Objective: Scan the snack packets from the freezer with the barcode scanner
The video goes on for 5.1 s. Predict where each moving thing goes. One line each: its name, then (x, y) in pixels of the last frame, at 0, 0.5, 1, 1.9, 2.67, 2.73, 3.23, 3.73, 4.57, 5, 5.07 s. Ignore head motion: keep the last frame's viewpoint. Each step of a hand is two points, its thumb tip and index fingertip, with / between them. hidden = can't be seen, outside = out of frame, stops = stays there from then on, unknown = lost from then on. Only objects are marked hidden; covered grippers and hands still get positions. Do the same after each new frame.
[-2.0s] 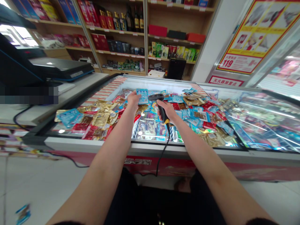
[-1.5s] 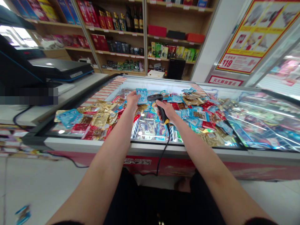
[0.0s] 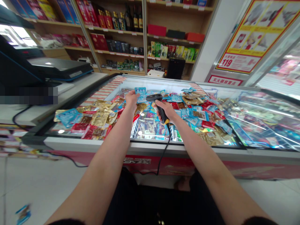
black and yellow barcode scanner: (158, 105) (160, 104) (182, 99) (188, 99) (154, 103) (154, 103) (156, 104) (156, 104) (156, 104) (163, 102) (166, 101)
blue snack packet: (141, 95) (143, 95) (168, 95) (174, 96) stops
gold snack packet: hidden hidden hidden hidden (140, 103) (140, 103) (137, 94) (137, 94) (136, 93) (146, 95) (150, 95)
left hand: (141, 93)/(139, 91) (144, 94)/(141, 92) (166, 93)/(163, 90) (163, 99)/(161, 97) (143, 110)/(137, 104) (142, 109)/(137, 103) (140, 93)/(135, 92) unknown
right hand: (153, 99)/(155, 107) (155, 98)/(156, 106) (179, 91)/(178, 99) (186, 91)/(184, 99) (148, 96)/(151, 104) (148, 97)/(151, 104) (151, 96)/(153, 104) (151, 97)/(153, 105) (151, 97)/(153, 105) (159, 94)/(160, 103) (163, 93)/(163, 102)

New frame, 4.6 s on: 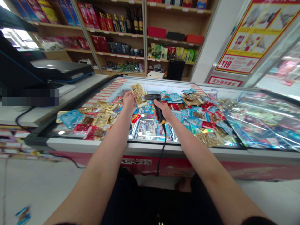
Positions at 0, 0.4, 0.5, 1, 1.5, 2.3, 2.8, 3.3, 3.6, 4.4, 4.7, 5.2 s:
black and yellow barcode scanner: (157, 105) (164, 103) (167, 102) (193, 98) (192, 99) (156, 103) (158, 104) stops
gold snack packet: (138, 94) (146, 96) (151, 96) (178, 91) (177, 99) stops
blue snack packet: hidden hidden hidden hidden hidden (138, 102) (140, 97) (140, 96) stops
left hand: (139, 93)/(134, 93) (145, 95)/(141, 94) (149, 95)/(145, 94) (174, 89)/(170, 89) (169, 96)/(169, 96) (144, 105)/(134, 99) (140, 101)/(137, 94) (140, 97)/(137, 95) stops
right hand: (152, 98)/(154, 106) (160, 95)/(161, 103) (164, 94)/(164, 102) (193, 89)/(190, 97) (191, 89)/(189, 99) (150, 97)/(154, 103) (153, 99)/(156, 104) stops

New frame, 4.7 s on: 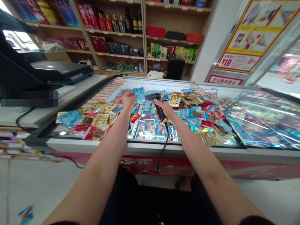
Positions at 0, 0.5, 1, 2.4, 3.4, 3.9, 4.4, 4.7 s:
black and yellow barcode scanner: (157, 104) (157, 104) (170, 102) (162, 105) (151, 103) (158, 98) stops
blue snack packet: (139, 95) (139, 94) (149, 96) hidden hidden hidden hidden hidden
red snack packet: hidden hidden hidden hidden (132, 99) (143, 94) stops
left hand: (137, 97)/(136, 94) (137, 97)/(135, 93) (148, 97)/(145, 95) (138, 105)/(135, 102) (135, 104)/(130, 97) (141, 96)/(141, 95) stops
right hand: (152, 98)/(156, 106) (152, 99)/(155, 106) (166, 94)/(168, 102) (156, 98)/(160, 104) (146, 95)/(150, 102) (154, 89)/(154, 98) stops

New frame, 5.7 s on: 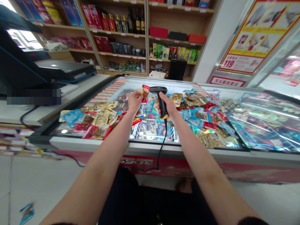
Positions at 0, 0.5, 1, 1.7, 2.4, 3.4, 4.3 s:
black and yellow barcode scanner: (161, 99) (175, 100) (186, 98) (166, 105) (156, 101) (158, 102) (164, 103)
red snack packet: (145, 94) (159, 96) (169, 98) (169, 99) (168, 99) (168, 99) hidden
left hand: (142, 97)/(142, 95) (155, 99)/(153, 94) (166, 100)/(166, 100) (144, 110)/(141, 104) (139, 100)/(136, 97) (141, 99)/(139, 95) (148, 97)/(140, 95)
right hand: (158, 88)/(157, 100) (173, 90)/(172, 99) (185, 88)/(182, 97) (161, 97)/(163, 105) (152, 93)/(154, 102) (154, 93)/(155, 104) (160, 94)/(161, 102)

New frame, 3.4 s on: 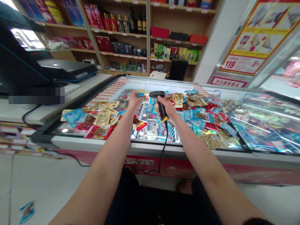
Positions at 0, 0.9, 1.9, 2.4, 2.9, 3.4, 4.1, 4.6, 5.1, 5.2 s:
black and yellow barcode scanner: (160, 103) (166, 103) (185, 101) (168, 105) (160, 104) (160, 103) (160, 105) (158, 107) stops
blue snack packet with clear window: (143, 97) (147, 98) (171, 99) (174, 100) stops
red snack packet: hidden hidden hidden hidden hidden (142, 102) (138, 96) stops
left hand: (143, 99)/(140, 95) (149, 98)/(141, 95) (170, 102)/(168, 99) (148, 121)/(139, 111) (148, 111)/(140, 102) (151, 105)/(139, 99) (143, 98)/(139, 94) (142, 94)/(139, 93) stops
right hand: (156, 93)/(157, 104) (162, 94)/(163, 102) (183, 93)/(183, 100) (164, 96)/(166, 104) (155, 97)/(159, 104) (156, 98)/(159, 103) (154, 98)/(159, 104) (152, 102)/(156, 108) stops

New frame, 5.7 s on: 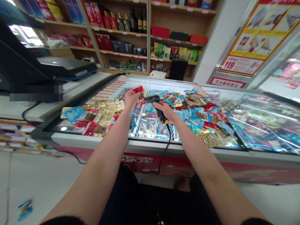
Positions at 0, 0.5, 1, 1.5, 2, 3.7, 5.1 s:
black and yellow barcode scanner: (157, 107) (157, 107) (168, 105) (191, 101) (184, 103) (157, 107) (160, 106)
red snack packet: (139, 93) (139, 93) (150, 96) (176, 99) hidden hidden hidden
pile of gold, red and blue snack packets: (95, 117) (95, 117) (95, 117) (95, 117) (95, 117) hidden (128, 102)
left hand: (141, 93)/(140, 91) (141, 94)/(141, 91) (153, 96)/(150, 93) (177, 98)/(173, 90) (162, 104)/(159, 98) unknown
right hand: (151, 102)/(155, 107) (151, 102)/(155, 108) (162, 99)/(165, 106) (193, 92)/(189, 100) (183, 96)/(182, 102) (151, 102)/(157, 107) (154, 100)/(158, 106)

